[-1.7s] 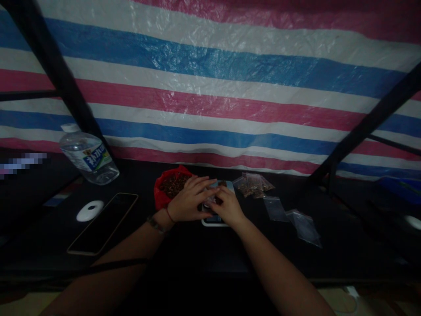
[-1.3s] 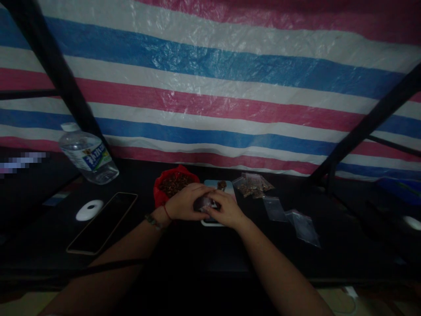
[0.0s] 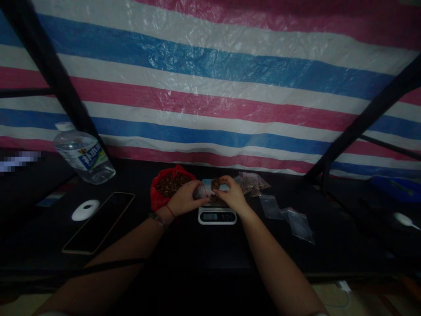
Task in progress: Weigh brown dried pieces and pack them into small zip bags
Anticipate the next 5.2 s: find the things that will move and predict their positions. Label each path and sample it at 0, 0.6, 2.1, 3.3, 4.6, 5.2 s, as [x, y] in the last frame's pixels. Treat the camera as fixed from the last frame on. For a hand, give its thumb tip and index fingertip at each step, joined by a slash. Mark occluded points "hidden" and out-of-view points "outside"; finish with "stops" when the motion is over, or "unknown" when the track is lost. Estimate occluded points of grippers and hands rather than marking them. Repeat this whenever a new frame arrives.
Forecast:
small clear plastic scoop: [218, 185] [212, 189] [211, 185] [224, 181] [221, 196] [216, 195]
left hand: [208, 200]/[204, 186] [209, 200]/[205, 187] [207, 194]/[201, 179] [205, 199]/[206, 187] [209, 200]/[210, 196] [209, 197]/[209, 193]
right hand: [215, 190]/[218, 180] [211, 197]/[208, 185] [213, 193]/[212, 180] [222, 188]/[220, 174] [223, 202]/[216, 195] [217, 200]/[211, 194]

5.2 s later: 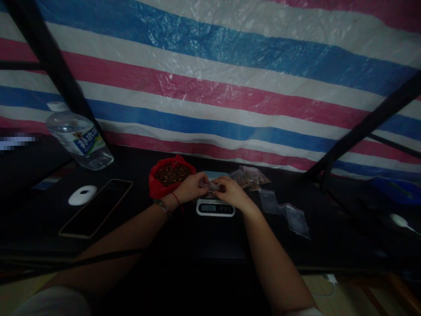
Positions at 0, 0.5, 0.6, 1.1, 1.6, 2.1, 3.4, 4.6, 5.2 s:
small clear zip bag: [205, 184] [194, 172] [193, 171] [204, 185] [201, 185] [204, 182] [199, 180] [196, 178] [204, 184]
small clear plastic scoop: [214, 187] [219, 180] [222, 177] [219, 181] [219, 177] [235, 175] stops
left hand: [207, 189]/[208, 185] [205, 175]/[199, 167] [204, 175]/[197, 164] [213, 196]/[210, 178] [211, 192]/[207, 176] [212, 188]/[207, 175] [208, 187]/[204, 173] [206, 183]/[201, 169] [208, 193]/[207, 169]
right hand: [216, 192]/[210, 186] [214, 186]/[215, 175] [216, 183]/[218, 173] [213, 187]/[216, 175] [216, 184]/[221, 165] [225, 179]/[220, 177] outside [215, 178]/[215, 167] [216, 184]/[213, 186]

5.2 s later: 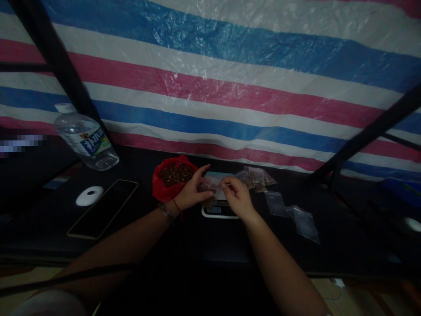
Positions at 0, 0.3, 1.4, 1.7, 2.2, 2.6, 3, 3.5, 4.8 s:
small clear zip bag: [210, 185] [213, 183] [214, 189] [214, 190] [213, 193] [212, 196] [213, 192] [214, 187] [249, 176]
small clear plastic scoop: [241, 176] [241, 176] [241, 176] [241, 176] [241, 176] [241, 176] [241, 176] [241, 176] [199, 179]
left hand: [214, 195]/[212, 170] [215, 192]/[215, 187] [208, 180]/[207, 181] [209, 181]/[206, 182] [212, 186]/[210, 187] [213, 190]/[212, 191] [210, 185]/[208, 187] [206, 180]/[205, 180] [163, 155]/[170, 158]
right hand: [222, 186]/[219, 188] [226, 180]/[228, 170] [222, 183]/[221, 183] [222, 184]/[222, 185] [219, 186]/[217, 188] [215, 190]/[214, 192] [219, 185]/[215, 186] [214, 193]/[213, 186] [201, 182]/[197, 173]

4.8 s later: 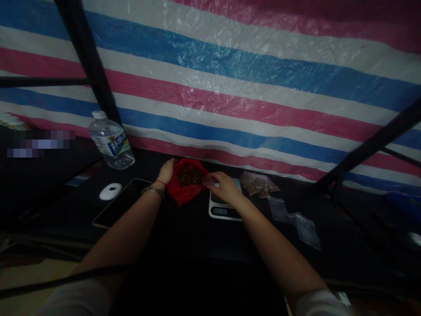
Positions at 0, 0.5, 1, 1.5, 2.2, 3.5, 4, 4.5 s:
small clear plastic scoop: [209, 181] [195, 178] [188, 177] [188, 171] [188, 169] [194, 179] [183, 182] [184, 186]
left hand: [175, 158]/[180, 161] [184, 165]/[187, 166] [179, 161]/[186, 163] [176, 157]/[188, 160] [177, 156]/[188, 159] unknown
right hand: [210, 185]/[206, 176] [200, 180]/[195, 177] [188, 183]/[183, 180] [187, 176]/[184, 175] [186, 176]/[183, 173] [196, 184]/[191, 183] [183, 186]/[180, 187] [185, 190]/[181, 188]

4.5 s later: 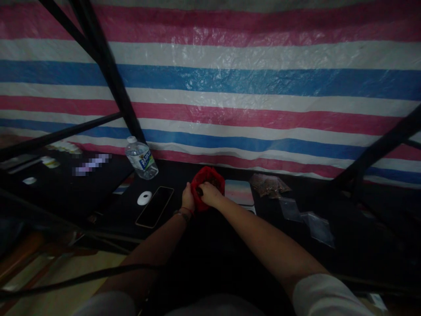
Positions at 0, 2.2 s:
small clear plastic scoop: [199, 190] [204, 183]
red plastic bag of brown dried pieces: [207, 187] [199, 189]
left hand: [189, 182]/[196, 185] [186, 183]/[186, 183]
right hand: [201, 194]/[198, 192] [203, 189]/[205, 182]

